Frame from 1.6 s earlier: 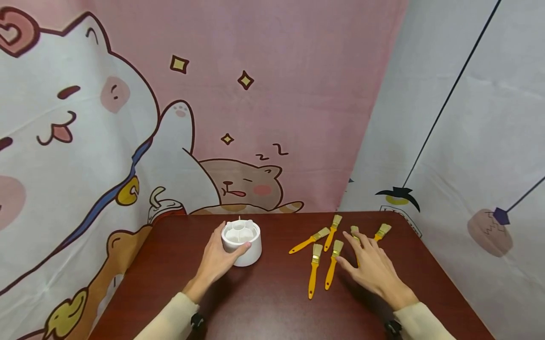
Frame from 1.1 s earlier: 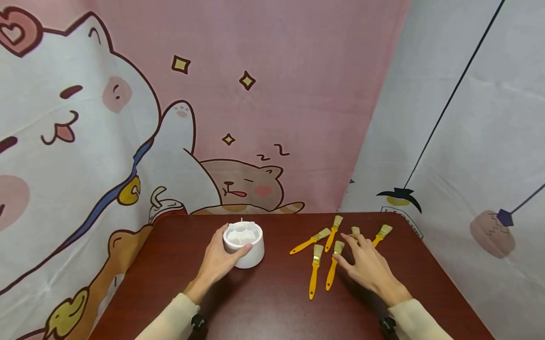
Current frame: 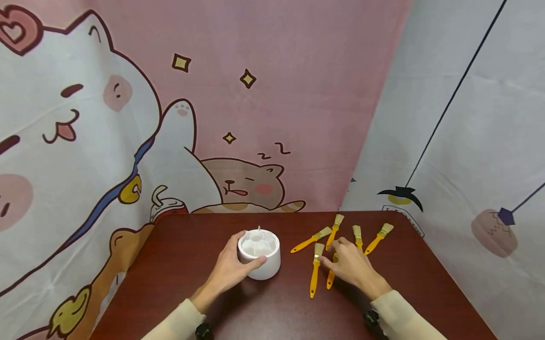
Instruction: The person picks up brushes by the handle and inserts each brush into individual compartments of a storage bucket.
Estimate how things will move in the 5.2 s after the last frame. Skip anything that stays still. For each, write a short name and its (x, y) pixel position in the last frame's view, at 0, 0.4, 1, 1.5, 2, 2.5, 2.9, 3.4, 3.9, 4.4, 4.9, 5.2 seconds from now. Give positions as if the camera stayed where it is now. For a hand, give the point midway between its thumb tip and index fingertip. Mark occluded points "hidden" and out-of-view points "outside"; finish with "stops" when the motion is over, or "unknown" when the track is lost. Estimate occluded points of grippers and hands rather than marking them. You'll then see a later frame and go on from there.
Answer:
white round compartment bucket: (259, 253) (267, 259) (277, 265) stops
yellow-handled paintbrush: (316, 269) (316, 269) (315, 269) (317, 269) (323, 269) (323, 268) (322, 265) (321, 256) (320, 251) (316, 250) (311, 248) (306, 246)
left hand: (261, 245) (268, 250) (279, 257) (280, 257) unknown
right hand: (330, 258) (326, 262) (324, 262) (324, 261) (322, 261) (321, 260) (321, 257) (321, 250) (322, 247) (318, 246) (315, 245) (312, 246)

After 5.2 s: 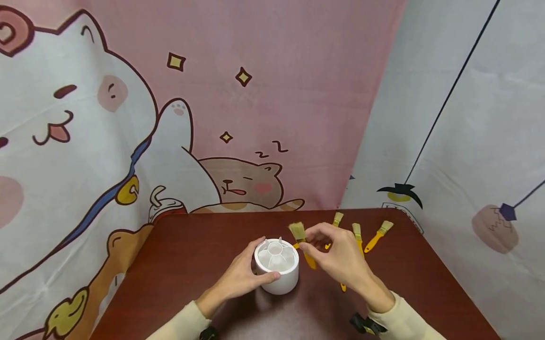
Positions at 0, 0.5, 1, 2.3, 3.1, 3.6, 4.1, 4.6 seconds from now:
yellow-handled paintbrush: (304, 246) (293, 242) (280, 245) (271, 264) (273, 269) (269, 273) (271, 273) (264, 267)
right hand: (309, 245) (302, 244) (292, 244) (282, 260) (282, 267) (281, 271) (285, 267) (299, 257)

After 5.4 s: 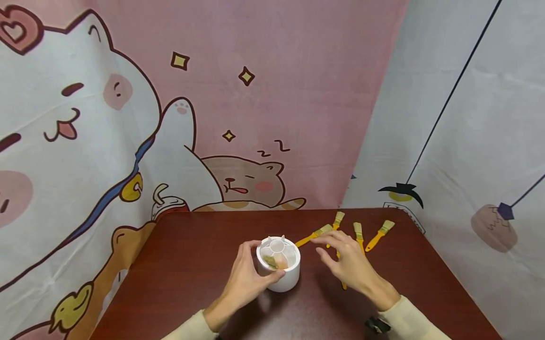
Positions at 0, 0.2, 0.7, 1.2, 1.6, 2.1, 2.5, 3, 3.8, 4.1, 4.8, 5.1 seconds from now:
right hand: (321, 247) (326, 245) (341, 243) (348, 242) (350, 244) (350, 246) (349, 249) stops

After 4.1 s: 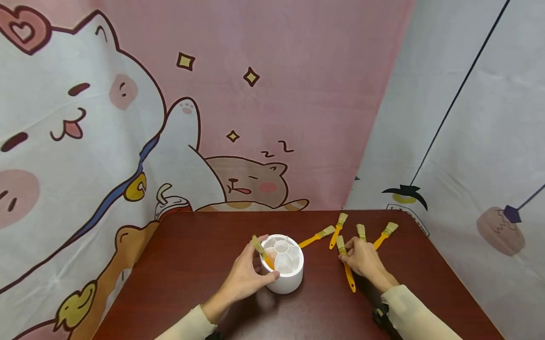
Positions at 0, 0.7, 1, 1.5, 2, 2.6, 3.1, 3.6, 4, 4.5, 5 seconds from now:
yellow-handled paintbrush: (347, 263) (348, 262) (349, 262) (351, 259) (351, 257) (347, 256) (340, 252) (335, 251) (328, 248) (322, 248) (316, 247)
right hand: (350, 255) (351, 253) (352, 253) (353, 251) (353, 249) (349, 247) (343, 247) (337, 245) (333, 246) (330, 247) (323, 247)

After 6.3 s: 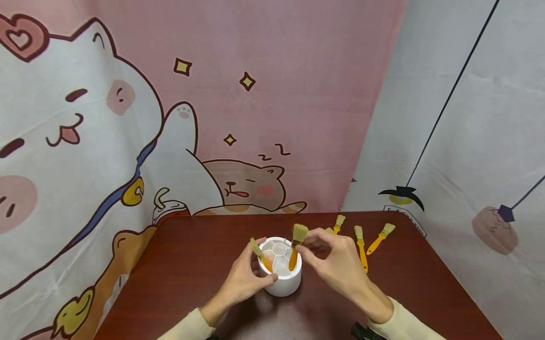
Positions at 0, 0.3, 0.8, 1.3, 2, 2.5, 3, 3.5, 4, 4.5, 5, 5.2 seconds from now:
yellow-handled paintbrush: (295, 247) (295, 248) (289, 250) (287, 254) (285, 259) (283, 264) (279, 267) (278, 270) (276, 269) (267, 262) stops
right hand: (305, 247) (303, 248) (299, 250) (294, 255) (290, 261) (288, 266) (284, 271) (283, 272) (282, 274) (297, 258) (313, 239) (317, 238)

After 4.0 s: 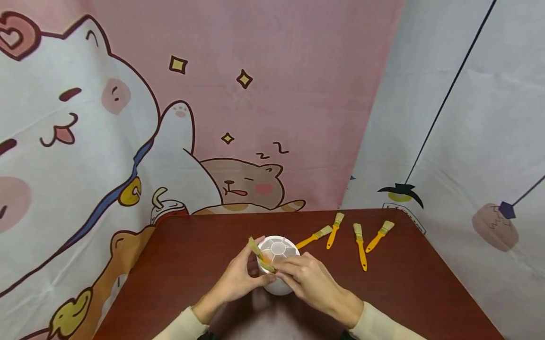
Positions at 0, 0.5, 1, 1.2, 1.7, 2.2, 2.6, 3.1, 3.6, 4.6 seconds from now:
yellow-handled paintbrush: (273, 270) (264, 263) stops
yellow-handled paintbrush: (313, 238) (313, 238) (313, 238) (313, 238) (311, 238) (314, 242) (317, 247) (317, 247) (321, 247) (322, 246)
right hand: (281, 273) (296, 257) (312, 238) (316, 237) (314, 244) (317, 249) (321, 249) (324, 244) (323, 242) (323, 240)

